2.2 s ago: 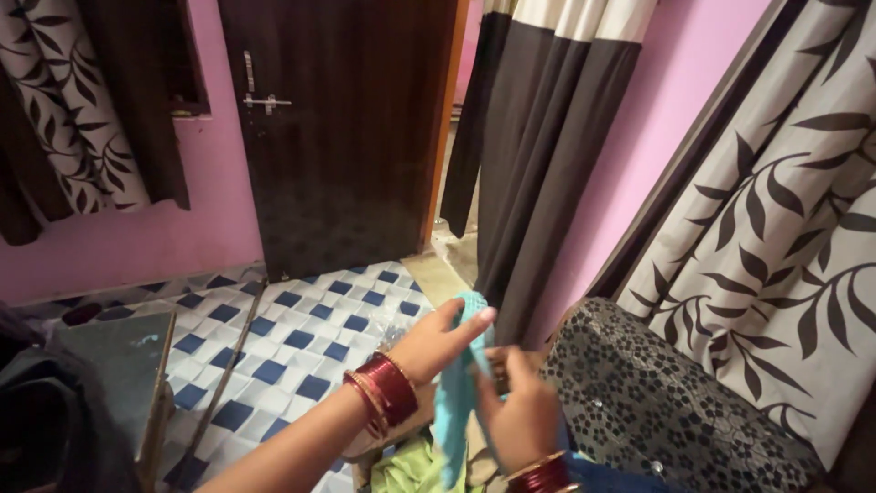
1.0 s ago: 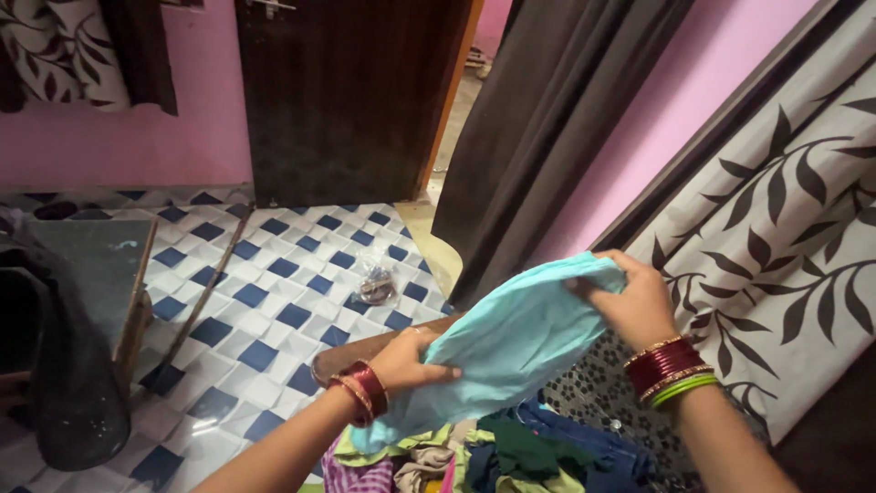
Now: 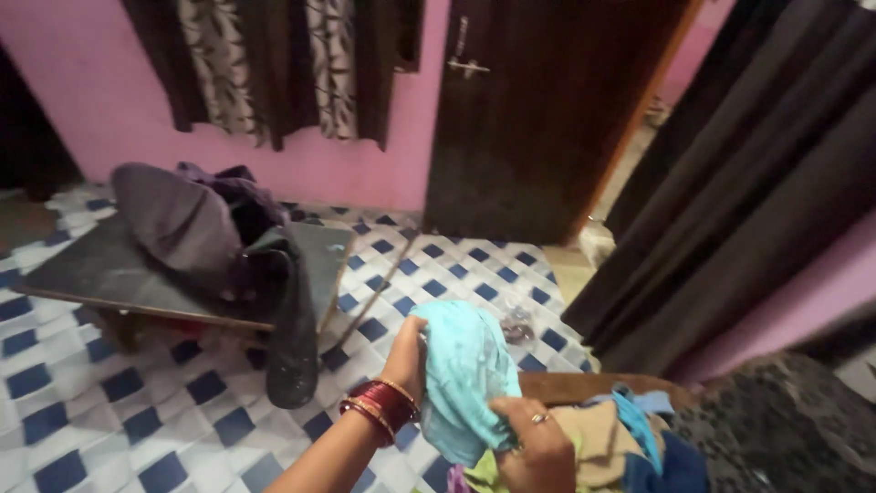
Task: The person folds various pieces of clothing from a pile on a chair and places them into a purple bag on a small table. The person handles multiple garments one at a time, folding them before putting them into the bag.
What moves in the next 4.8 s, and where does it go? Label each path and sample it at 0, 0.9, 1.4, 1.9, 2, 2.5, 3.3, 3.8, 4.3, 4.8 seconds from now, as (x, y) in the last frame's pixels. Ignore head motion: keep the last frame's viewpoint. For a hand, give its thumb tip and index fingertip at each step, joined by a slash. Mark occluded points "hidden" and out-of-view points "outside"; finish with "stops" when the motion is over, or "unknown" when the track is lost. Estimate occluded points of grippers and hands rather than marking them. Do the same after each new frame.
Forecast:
pale turquoise garment: (465, 377) (261, 245) (290, 205) (270, 210) (265, 213) (234, 232) (247, 235) (236, 245) stops
purple duffel bag: (205, 240) (205, 240) (205, 240) (211, 213) (213, 207) (221, 196) (217, 190) (298, 255) stops
left hand: (430, 317)/(459, 315) (227, 237)/(212, 193) (225, 233)/(223, 222) (239, 222)/(248, 217) (234, 218)/(238, 217) (192, 241)/(192, 225) (204, 229)/(215, 214) (294, 240)/(307, 211) (466, 340)/(488, 313) (626, 459)/(652, 439)
right hand: (500, 430)/(496, 403) (265, 263)/(276, 242) (292, 211)/(308, 195) (273, 208)/(280, 192) (274, 211)/(274, 194) (249, 227)/(243, 216) (253, 225)/(249, 215) (317, 230)/(322, 216) (487, 339)/(498, 324) (652, 465)/(663, 450)

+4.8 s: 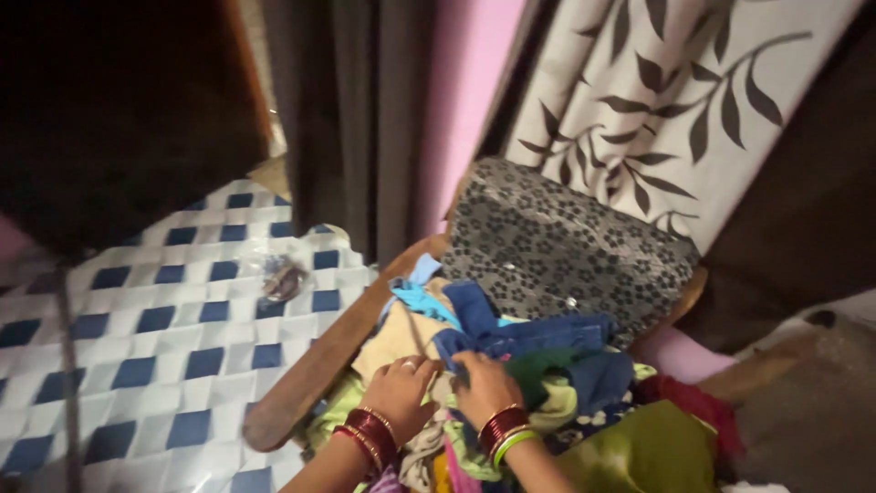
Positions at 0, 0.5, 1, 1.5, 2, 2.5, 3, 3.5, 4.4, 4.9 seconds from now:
small blue jeans: (527, 333) (553, 337) (546, 328) (499, 279) (484, 219) (486, 219) (410, 293) (292, 409) (71, 442) outside
left hand: (434, 405)/(440, 362) (543, 348)/(545, 313) (531, 337)/(536, 299) (470, 243)/(467, 217) (473, 183)/(446, 152) (439, 190)/(448, 136) (392, 232)/(351, 187) (289, 342)/(267, 297) outside/(47, 473) outside
right hand: (457, 376)/(456, 353) (585, 339)/(617, 329) (559, 322)/(574, 313) (494, 234)/(491, 221) (515, 184)/(532, 166) (520, 162)/(535, 142) (416, 245)/(425, 212) (300, 332)/(304, 263) (64, 267)/(95, 212) outside

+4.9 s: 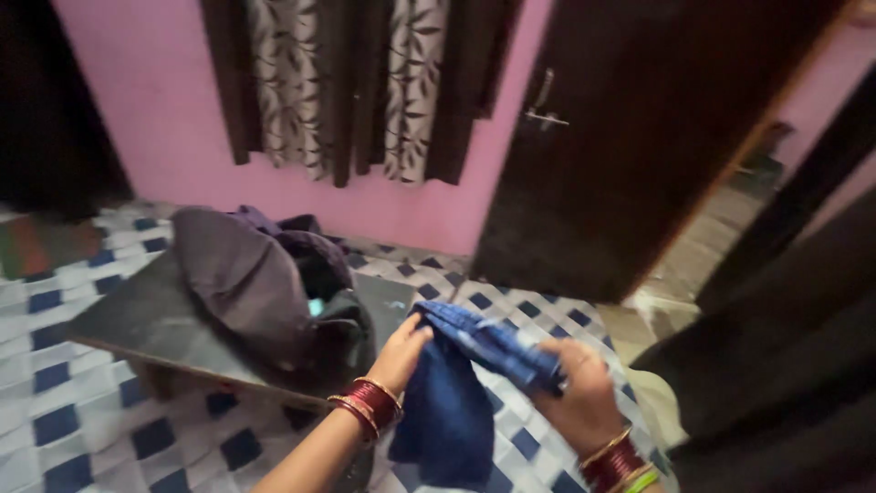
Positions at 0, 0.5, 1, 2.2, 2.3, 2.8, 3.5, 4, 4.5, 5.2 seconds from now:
small blue jeans: (458, 377) (375, 291) (358, 247) (286, 227) (274, 236) (278, 286) (286, 259) hidden hidden hidden
purple duffel bag: (267, 294) (267, 294) (267, 294) (297, 284) (303, 285) (324, 289) (301, 308) (295, 293) stops
left hand: (432, 325)/(424, 305) (370, 288)/(349, 239) (344, 254)/(321, 213) (239, 269)/(234, 246) (230, 271)/(223, 251) (227, 257)/(217, 252) (275, 249)/(270, 242) (430, 324)/(441, 307) (631, 492)/(654, 477) outside
right hand: (522, 382)/(541, 350) (411, 332)/(421, 298) (372, 261)/(372, 254) (303, 245)/(307, 233) (292, 250)/(294, 239) (290, 312)/(284, 313) (327, 253)/(328, 246) (459, 341)/(466, 328) outside outside

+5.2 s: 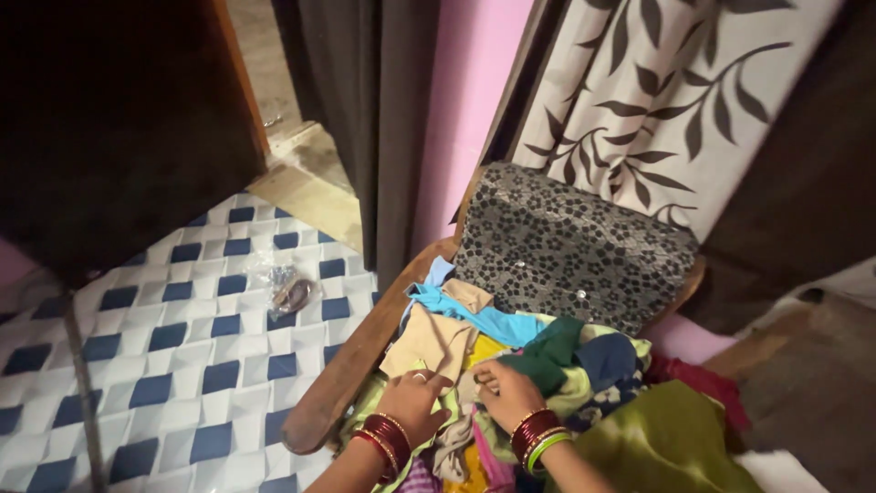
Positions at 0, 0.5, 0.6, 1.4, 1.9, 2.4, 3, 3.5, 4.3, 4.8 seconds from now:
small beige pants: (431, 342) (422, 335) (425, 336) (433, 272) (472, 217) (493, 227) (376, 306) (304, 357) (167, 428) (187, 430)
left hand: (448, 414)/(449, 383) (466, 336)/(461, 312) (465, 326)/(461, 304) (447, 304)/(434, 284) (459, 262)/(438, 238) (516, 275)/(461, 242) (319, 241)/(328, 246) (245, 355)/(234, 332) outside outside/(44, 438)
right hand: (481, 388)/(476, 371) (485, 325)/(486, 316) (482, 316)/(488, 311) (458, 242)/(460, 247) (497, 174)/(501, 178) (527, 155)/(522, 160) (434, 315)/(440, 298) (246, 349)/(239, 304) (176, 382)/(186, 361) (98, 403)/(125, 357)

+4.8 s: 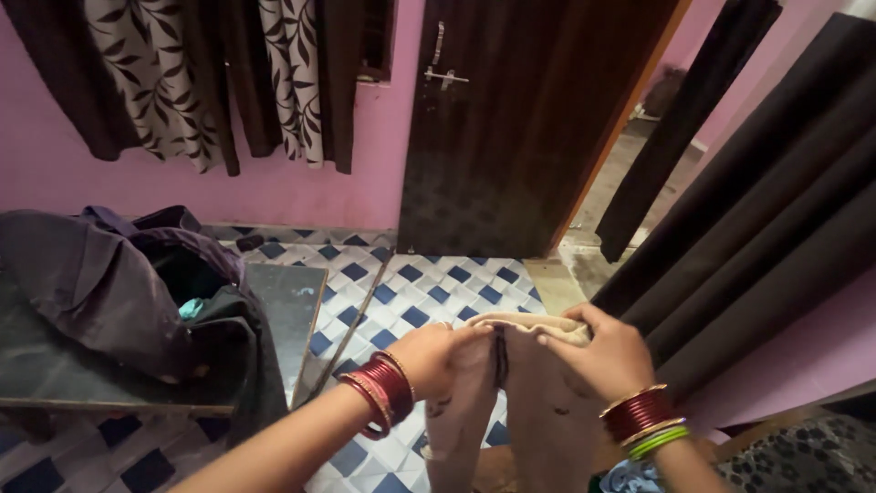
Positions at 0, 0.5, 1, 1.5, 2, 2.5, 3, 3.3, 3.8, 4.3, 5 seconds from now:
small beige pants: (506, 390) (475, 358) (473, 398) (526, 431) (555, 456) (468, 486) (399, 437) (340, 397) (179, 316) (193, 252) (186, 243)
purple duffel bag: (123, 294) (123, 294) (123, 294) (123, 294) (123, 294) (123, 294) (123, 294) (123, 294) (123, 294) (131, 282) (148, 281)
left hand: (445, 376)/(489, 329) (496, 373)/(476, 288) (500, 397)/(491, 322) (472, 463)/(458, 434) outside/(494, 470) (415, 438)/(409, 394) (372, 443)/(348, 349) (276, 425)/(291, 327) (130, 331)/(165, 266) (152, 267)/(163, 257) (150, 258)/(158, 258)
right hand: (542, 338)/(565, 322) (507, 353)/(517, 322) (490, 385)/(487, 320) (590, 389)/(584, 350) (656, 387)/(667, 372) outside outside/(469, 465) (361, 381)/(409, 315) (151, 317)/(158, 285) (188, 227)/(189, 211) (184, 219)/(183, 206)

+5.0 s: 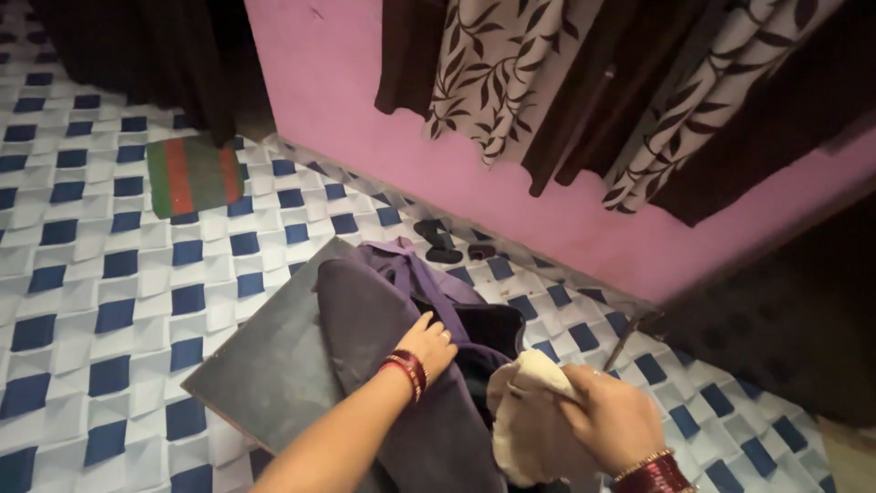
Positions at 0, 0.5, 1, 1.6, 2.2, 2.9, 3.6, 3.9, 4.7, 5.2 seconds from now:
small beige pants: (537, 422) (443, 394) (390, 369) (436, 418) (464, 414) (464, 414) hidden hidden hidden hidden
purple duffel bag: (418, 356) (420, 357) (434, 365) (433, 376) (412, 401) outside hidden hidden hidden hidden
left hand: (444, 356)/(447, 350) (365, 383)/(350, 386) (321, 384)/(330, 339) (324, 374)/(335, 327) (451, 387)/(460, 338) outside unknown
right hand: (562, 403)/(560, 371) (458, 371)/(457, 352) (409, 388)/(392, 371) (464, 480)/(451, 477) outside/(529, 468) outside unknown

